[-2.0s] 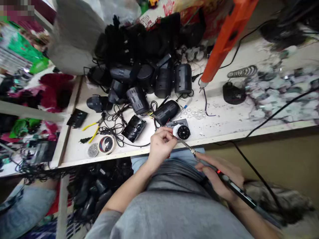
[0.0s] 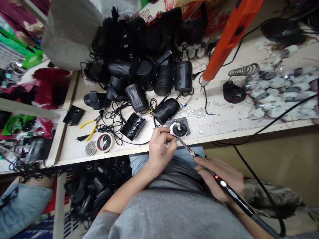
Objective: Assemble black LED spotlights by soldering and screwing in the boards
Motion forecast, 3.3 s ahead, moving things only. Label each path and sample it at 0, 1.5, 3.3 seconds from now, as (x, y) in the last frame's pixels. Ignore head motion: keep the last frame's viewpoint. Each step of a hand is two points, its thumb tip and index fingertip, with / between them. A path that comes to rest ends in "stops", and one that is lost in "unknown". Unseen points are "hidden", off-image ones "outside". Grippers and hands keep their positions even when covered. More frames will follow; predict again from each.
soldering iron: (223, 183) (223, 182) (311, 146)
right hand: (203, 166)/(193, 159) (202, 165)/(193, 158) (286, 134)/(284, 121)

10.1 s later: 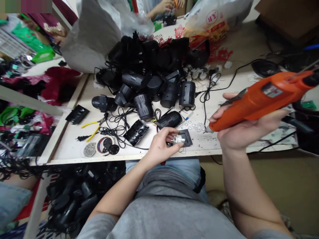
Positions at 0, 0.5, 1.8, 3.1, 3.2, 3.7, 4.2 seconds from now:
orange electric screwdriver: (259, 101) (235, 123) (237, 131) (228, 122) (229, 119) (220, 115) (225, 130)
small white geared motor: (178, 139) (172, 140) (182, 140) (181, 137) (182, 137) (182, 137) (179, 138)
left hand: (183, 144)/(179, 132) (175, 147)/(174, 137) (187, 142)/(181, 134) (185, 140)/(182, 134) (184, 140)/(181, 134) (184, 140)/(181, 134) (181, 142)/(180, 133)
right hand: (305, 109)/(221, 98) (270, 139)/(207, 115) (288, 157)/(215, 114) (267, 141)/(201, 114) (268, 135)/(201, 113) (249, 130)/(187, 115) (287, 147)/(200, 114)

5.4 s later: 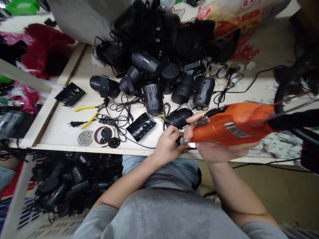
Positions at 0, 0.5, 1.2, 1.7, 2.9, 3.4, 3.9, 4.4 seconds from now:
orange electric screwdriver: (233, 126) (287, 134) (307, 135) (308, 138) outside (306, 140) hidden hidden
small white geared motor: (182, 140) (188, 138) (193, 140) (193, 141) (195, 140) (194, 140) (197, 140) hidden
left hand: (188, 144)/(185, 137) (186, 139)/(184, 141) (193, 140)/(191, 140) (195, 141)/(195, 139) (198, 142)/(197, 140) (197, 141)/(197, 141) (199, 142)/(198, 142) (188, 152)/(189, 152)
right hand: (226, 137)/(190, 120) outside/(226, 117) outside/(243, 119) outside/(238, 119) outside/(261, 124) outside/(237, 123) unknown

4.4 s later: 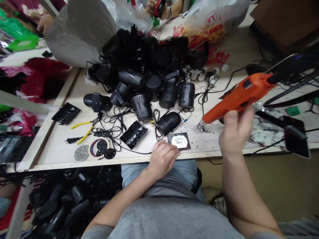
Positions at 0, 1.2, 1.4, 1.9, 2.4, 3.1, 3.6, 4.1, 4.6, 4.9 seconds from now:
small white geared motor: hidden hidden hidden hidden hidden (166, 152) (164, 150) (174, 166) (187, 176) (188, 170)
left hand: (179, 153)/(180, 152) (179, 150)/(178, 151) (179, 150)/(178, 149) (176, 149)/(177, 149) (158, 137)/(158, 139) (160, 149)/(161, 151) stops

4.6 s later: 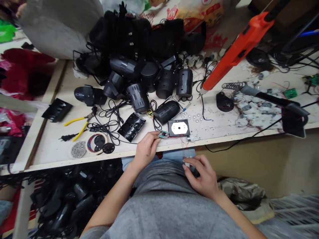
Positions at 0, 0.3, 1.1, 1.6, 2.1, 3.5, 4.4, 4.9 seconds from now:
orange electric screwdriver: (237, 51) (237, 51) (237, 51) (237, 51) (237, 51) (237, 51) (237, 51) (252, 58)
small white geared motor: (187, 164) (189, 158) (216, 133) (212, 117) (203, 118) (176, 127) (179, 126) (179, 126)
small white geared motor: (192, 138) (192, 138) (192, 138) (188, 139) (185, 139) hidden (182, 138) (182, 138)
left hand: (159, 139)/(160, 140) (159, 140)/(160, 141) (167, 145)/(168, 145) (180, 147)/(182, 147) (182, 151)/(182, 151) (179, 152)/(180, 152) (170, 136)/(169, 136) (172, 139)/(171, 139)
right hand: (187, 163)/(184, 161) (187, 163)/(183, 161) (207, 135)/(221, 130) (202, 121)/(216, 115) (198, 123)/(207, 114) (180, 128)/(176, 127) (237, 81)/(278, 53) (206, 87)/(233, 60)

